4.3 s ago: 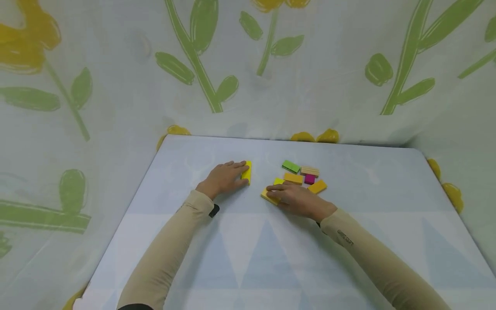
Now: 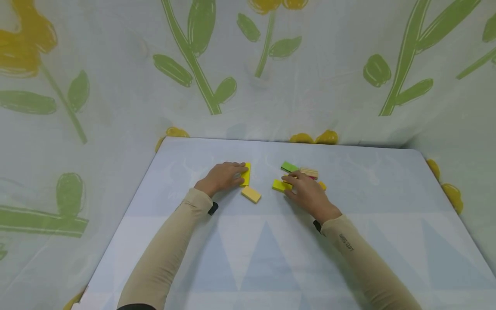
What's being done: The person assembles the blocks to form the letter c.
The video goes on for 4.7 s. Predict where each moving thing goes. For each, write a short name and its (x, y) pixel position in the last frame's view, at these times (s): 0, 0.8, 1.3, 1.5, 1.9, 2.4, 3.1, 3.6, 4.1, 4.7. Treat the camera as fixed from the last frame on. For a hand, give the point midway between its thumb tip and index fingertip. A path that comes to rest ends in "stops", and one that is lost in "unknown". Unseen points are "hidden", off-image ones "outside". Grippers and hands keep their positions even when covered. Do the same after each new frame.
short bright yellow block: (281, 185) (274, 188) (272, 187) (272, 187) (275, 167) (276, 154) (264, 153) (258, 157) stops
right hand: (282, 187) (274, 191) (271, 191) (271, 190) (276, 169) (276, 155) (263, 153) (258, 157) stops

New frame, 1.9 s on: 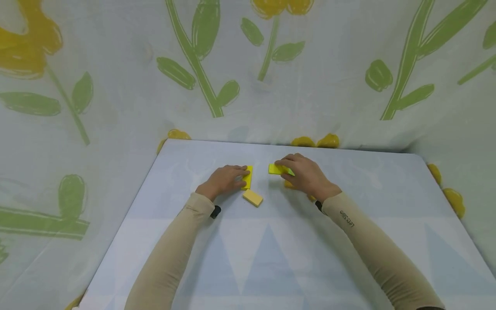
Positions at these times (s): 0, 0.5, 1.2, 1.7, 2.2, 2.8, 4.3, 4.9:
short bright yellow block: (277, 170) (279, 157) (266, 156) (260, 160) (259, 160) (257, 160) stops
right hand: (278, 172) (278, 158) (265, 156) (259, 160) (258, 161) (256, 160) (252, 160) (252, 161)

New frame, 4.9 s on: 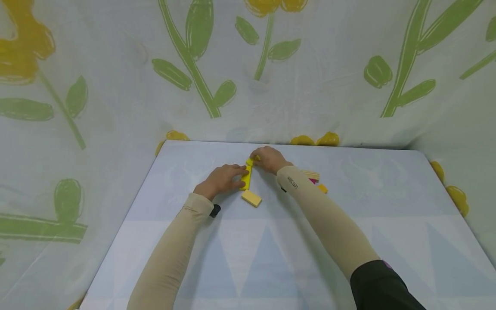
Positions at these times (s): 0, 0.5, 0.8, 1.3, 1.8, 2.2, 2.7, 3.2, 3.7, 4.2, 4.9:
green block: (289, 172) (289, 172) (289, 172) (289, 172) (289, 172) (290, 171) (290, 170) (288, 158) (281, 147) (277, 155) (275, 158)
right hand: (250, 161) (255, 155) (260, 152) (273, 157) (285, 166) (287, 171) (287, 172) (285, 159) (279, 149) (273, 156) (273, 159)

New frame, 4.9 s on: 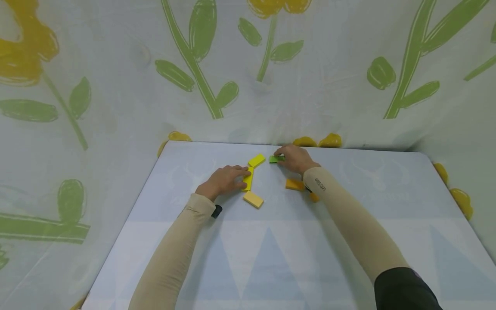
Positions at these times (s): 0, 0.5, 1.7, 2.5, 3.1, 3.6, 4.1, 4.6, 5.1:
right hand: (275, 160) (276, 159) (272, 157) (272, 157) (272, 158) (273, 156) (276, 155) (284, 161) (290, 178)

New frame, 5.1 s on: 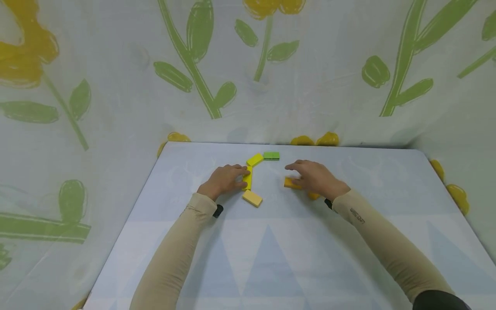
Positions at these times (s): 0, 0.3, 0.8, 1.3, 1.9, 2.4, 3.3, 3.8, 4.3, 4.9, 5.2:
orange block: (292, 183) (292, 183) (293, 183) (292, 184) (286, 193) (280, 199) (274, 204) stops
right hand: (288, 177) (290, 183) (291, 185) (291, 186) (285, 195) (278, 202) (271, 207) stops

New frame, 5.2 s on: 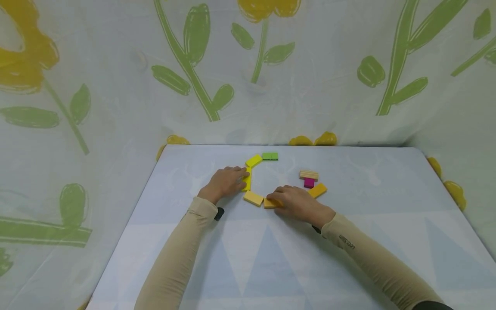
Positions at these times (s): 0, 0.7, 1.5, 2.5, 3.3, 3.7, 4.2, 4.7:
right hand: (269, 207) (280, 194) (307, 173) (302, 171) (303, 174) stops

